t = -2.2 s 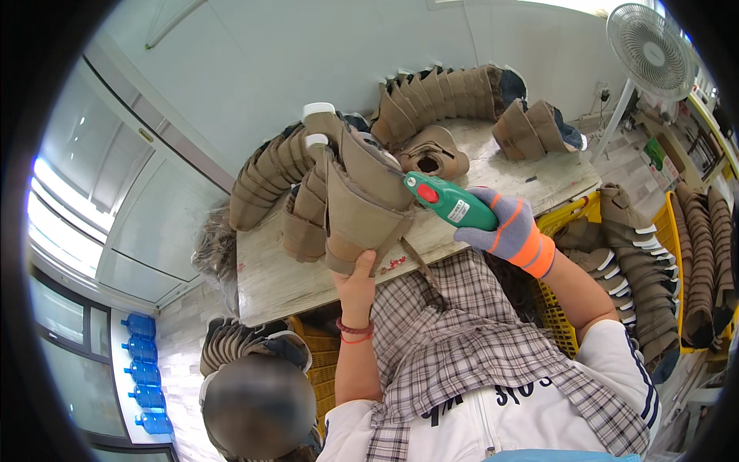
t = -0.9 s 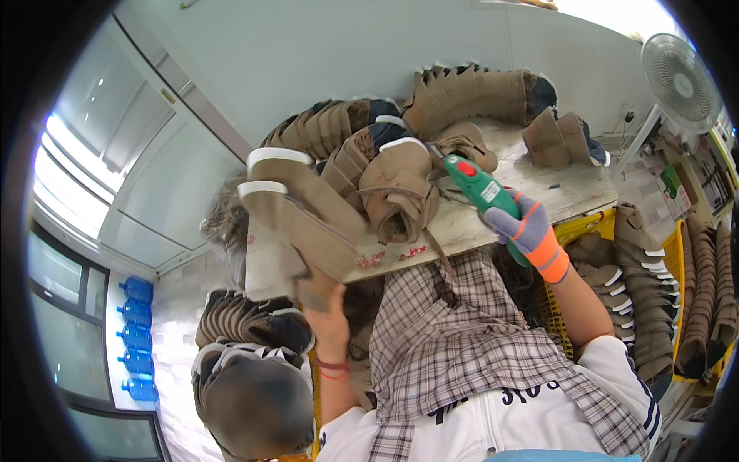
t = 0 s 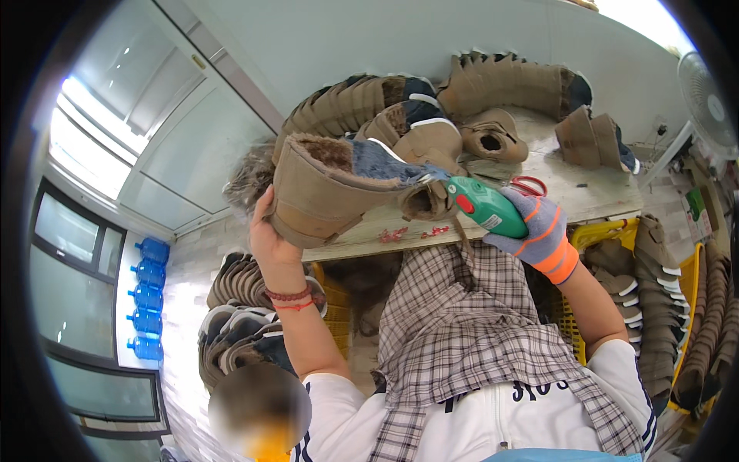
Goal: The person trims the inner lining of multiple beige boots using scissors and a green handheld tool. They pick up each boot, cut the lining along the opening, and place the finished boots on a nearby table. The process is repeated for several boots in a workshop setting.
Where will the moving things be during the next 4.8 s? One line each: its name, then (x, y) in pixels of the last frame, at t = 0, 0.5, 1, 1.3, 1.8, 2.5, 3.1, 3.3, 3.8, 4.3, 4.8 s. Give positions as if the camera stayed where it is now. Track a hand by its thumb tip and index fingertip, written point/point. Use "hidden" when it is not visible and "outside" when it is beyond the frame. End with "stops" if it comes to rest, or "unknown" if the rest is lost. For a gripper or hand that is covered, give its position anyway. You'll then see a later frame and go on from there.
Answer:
green electric cutter: (485, 208) (495, 218) (491, 212) (487, 199) (488, 181) (501, 167) (582, 161) (618, 173) (627, 192) (549, 181) (521, 193)
beige boot upper: (295, 207) (293, 231) stops
beige boot upper: (335, 191) (360, 178) (396, 162) (412, 139) (403, 127) (424, 156) (314, 179) (322, 177) stops
beige boot upper: (576, 139) (576, 139) (576, 139) (576, 139) (576, 139) (576, 139) (576, 139) (576, 139) (585, 141) (433, 100) (412, 123)
right hand: (491, 239)/(505, 192) (501, 250)/(518, 200) (494, 244)/(513, 197) (490, 236)/(503, 191) (486, 218)/(502, 177) (504, 197)/(507, 184) (583, 173)/(581, 179) (612, 182)/(608, 188) (621, 199)/(618, 203) (544, 203)/(568, 177) (519, 222)/(545, 184)

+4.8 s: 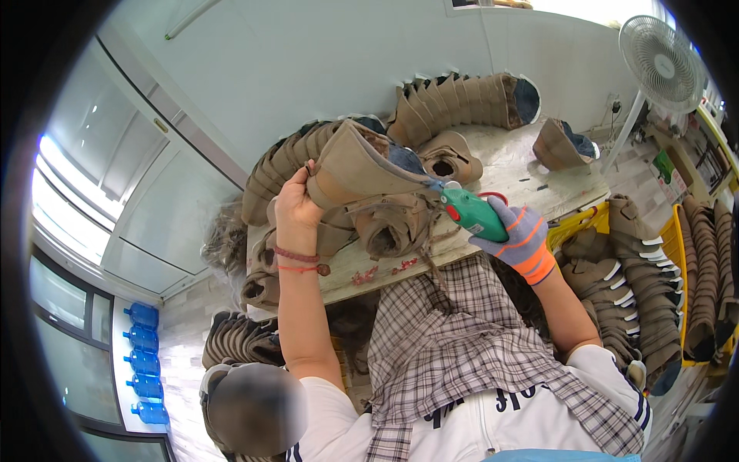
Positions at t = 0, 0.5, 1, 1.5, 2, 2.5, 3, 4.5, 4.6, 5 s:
green electric cutter: (472, 214) (479, 207) (480, 194) (488, 178) (498, 184) (532, 170) (612, 175) (516, 190) (514, 191) (508, 195)
beige boot upper: (360, 167) (371, 163) (378, 136) (398, 133) (407, 128) (434, 128) (505, 113) (504, 157) stops
beige boot upper: (562, 146) (562, 146) (562, 146) (562, 146) (562, 146) (562, 146) (562, 146) (411, 117) (409, 118) (405, 124)
left hand: (302, 168)/(309, 161) (312, 166)/(318, 158) (331, 156)/(337, 134) (389, 181)/(383, 152) (414, 188)/(411, 165) (432, 212)/(443, 199) (491, 146)/(492, 133) (355, 83)/(366, 84) (354, 85)/(365, 85) (355, 95)/(365, 95)
right hand: (477, 241)/(493, 199) (478, 235)/(498, 192) (473, 229)/(490, 186) (478, 213)/(491, 177) (490, 215)/(504, 187) (524, 195)/(521, 187) (605, 184)/(598, 189) (505, 216)/(536, 185) (504, 218)/(535, 185) (496, 224)/(528, 187)

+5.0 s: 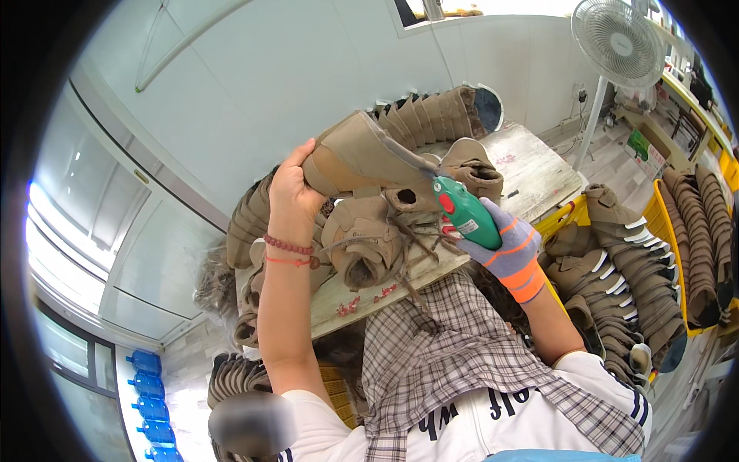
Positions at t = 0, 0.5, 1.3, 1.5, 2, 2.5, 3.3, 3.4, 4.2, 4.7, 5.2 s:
green electric cutter: (465, 214) (452, 207) (439, 198) (447, 195) (475, 180) (529, 168) (530, 185) stops
beige boot upper: (360, 159) (349, 158) (353, 167) (357, 165) (395, 182) (339, 224) (394, 346) stops
bunch of brown lining scraps: (423, 240) (423, 240) (423, 240) (423, 240) (423, 240) (423, 240) (408, 251) (400, 257) (484, 268) hidden hidden
left hand: (310, 139)/(320, 136) (308, 169)/(317, 146) (363, 234)/(362, 218) (368, 248)/(370, 232) (380, 277)/(381, 274) (273, 279)/(279, 259) (342, 364)/(354, 364) (343, 363)/(354, 365) (339, 364)/(350, 359) (339, 362)/(352, 358) (341, 362)/(354, 353)
right hand: (462, 243)/(487, 201) (450, 242)/(469, 195) (440, 233)/(451, 199) (446, 226)/(453, 200) (476, 207)/(475, 196) (524, 178)/(539, 179) (409, 273)/(417, 225) (402, 271)/(406, 233) (503, 258)/(498, 255) (412, 228)/(411, 222) (395, 219)/(391, 215)

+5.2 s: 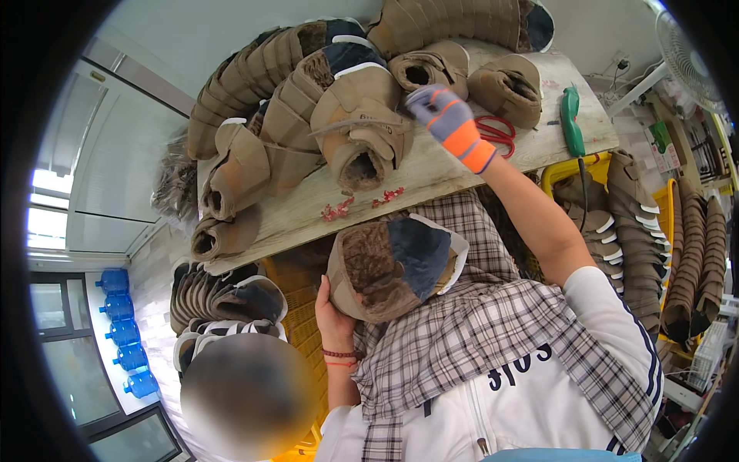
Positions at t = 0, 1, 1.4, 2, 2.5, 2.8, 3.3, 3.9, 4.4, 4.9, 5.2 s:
red-handled scissors: (494, 134) (494, 134) (494, 134) (476, 134) (460, 208) (405, 268) (392, 279) (425, 252) (543, 161) (584, 150) (572, 97)
beige boot upper: (393, 268) (391, 269) (393, 270) (391, 273) (390, 270) (379, 275) (374, 277) (383, 273) (396, 246) (483, 138) (484, 139)
left hand: (321, 282)/(338, 270) (321, 284)/(338, 275) (319, 281)/(336, 275) (323, 301)/(336, 286) (327, 300)/(335, 284) (331, 305)/(337, 286) (332, 305)/(336, 288) (326, 301)/(335, 285) (389, 330)/(369, 285) (455, 191)/(459, 184) (458, 194)/(466, 194)
right hand: (417, 109)/(412, 103) (451, 142)/(456, 140) (543, 224)/(535, 198) (493, 143)/(495, 129) (475, 219)/(478, 198) (428, 265)/(421, 250) (420, 276)/(415, 267) (444, 263)/(442, 236) (529, 172)/(531, 163) (564, 158)/(577, 152) (555, 112)/(586, 122)

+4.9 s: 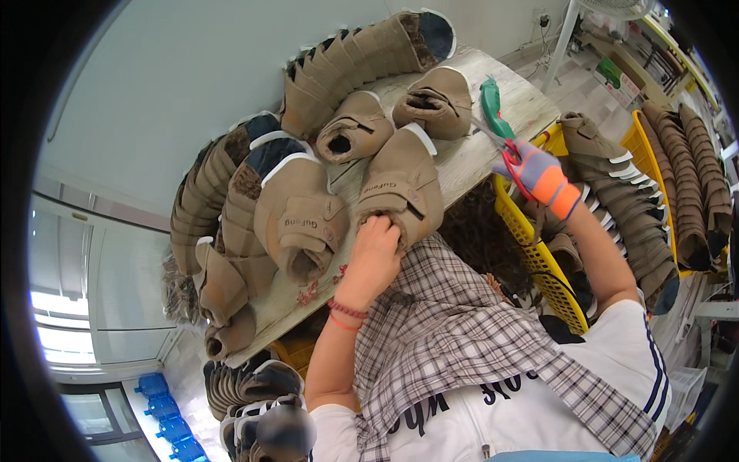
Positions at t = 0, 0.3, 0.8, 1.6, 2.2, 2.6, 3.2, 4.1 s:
red-handled scissors: (506, 150) (469, 101) (454, 89) (444, 84) (441, 84) (462, 80) (385, 127) (355, 129)
left hand: (394, 247)/(393, 240) (393, 251)/(399, 249) (396, 243)/(402, 236) (396, 247)/(402, 229) (402, 246)/(406, 231) (409, 247)/(405, 231) (325, 138)/(327, 129) (334, 134)/(335, 136)
right hand: (494, 165)/(509, 150) (464, 124)/(503, 114) (462, 103)/(478, 100) (471, 95)/(484, 99) (467, 106)/(493, 100) (478, 96)/(496, 106) (394, 155)/(432, 142) (369, 145)/(390, 119)

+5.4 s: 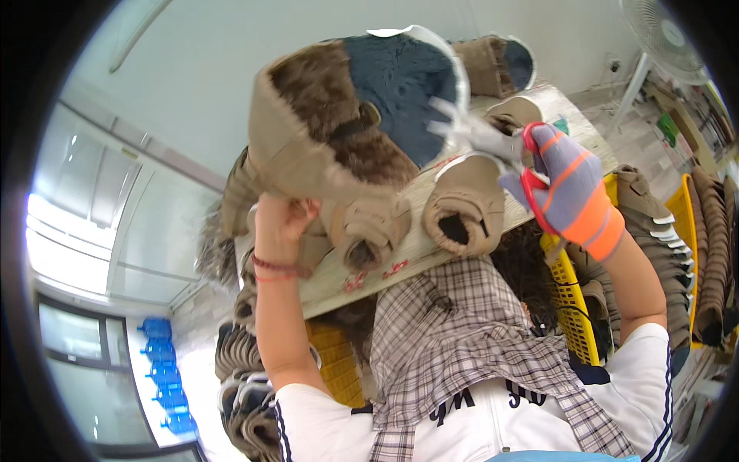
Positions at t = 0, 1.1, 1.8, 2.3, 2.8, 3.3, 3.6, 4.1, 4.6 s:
red-handled scissors: (508, 150) (429, 328) (416, 332) (450, 330) (482, 293) (552, 216) (545, 220) (556, 220) (564, 222)
beige boot upper: (464, 208) (464, 208) (464, 208) (464, 208) (464, 208) (464, 208) (464, 208) (470, 197) (525, 90)
beige boot upper: (346, 121) (393, 323) (394, 319) (401, 319) (402, 322) (357, 353) (446, 216) (447, 187) (498, 79)
left hand: (296, 173)/(310, 166) (366, 359)/(371, 348) (365, 360)/(372, 349) (371, 358)/(378, 351) (365, 353)/(372, 342) (358, 402)/(335, 384) (411, 297)/(418, 283) (434, 236)/(430, 230) (459, 124)/(458, 110)
right hand: (515, 178)/(529, 145) (444, 326)/(445, 306) (434, 325)/(435, 316) (467, 332)/(464, 315) (492, 301)/(494, 284) (545, 228)/(543, 222) (533, 228)/(536, 222) (548, 225)/(545, 222) (550, 227)/(555, 221)

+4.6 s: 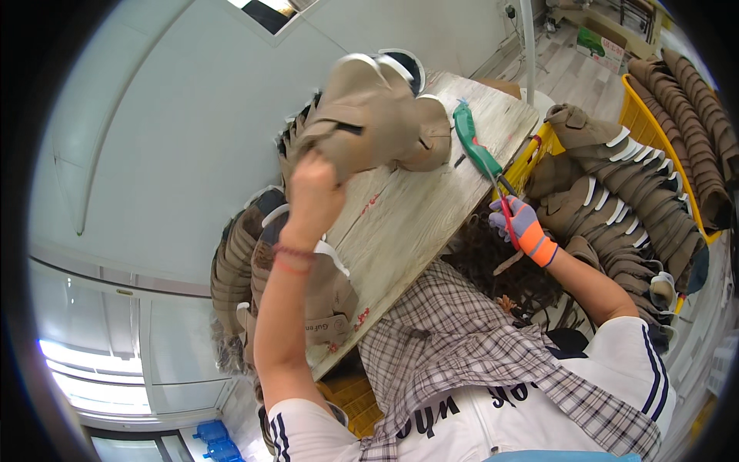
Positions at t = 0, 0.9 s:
red-handled scissors: (503, 204) (468, 150)
beige boot upper: (427, 136) (464, 186)
beige boot upper: (398, 110) (456, 183)
beige boot upper: (358, 121) (417, 184)
left hand: (349, 176)/(341, 166) (408, 234)/(395, 221)
right hand: (492, 216)/(495, 207) (461, 160)/(459, 159)

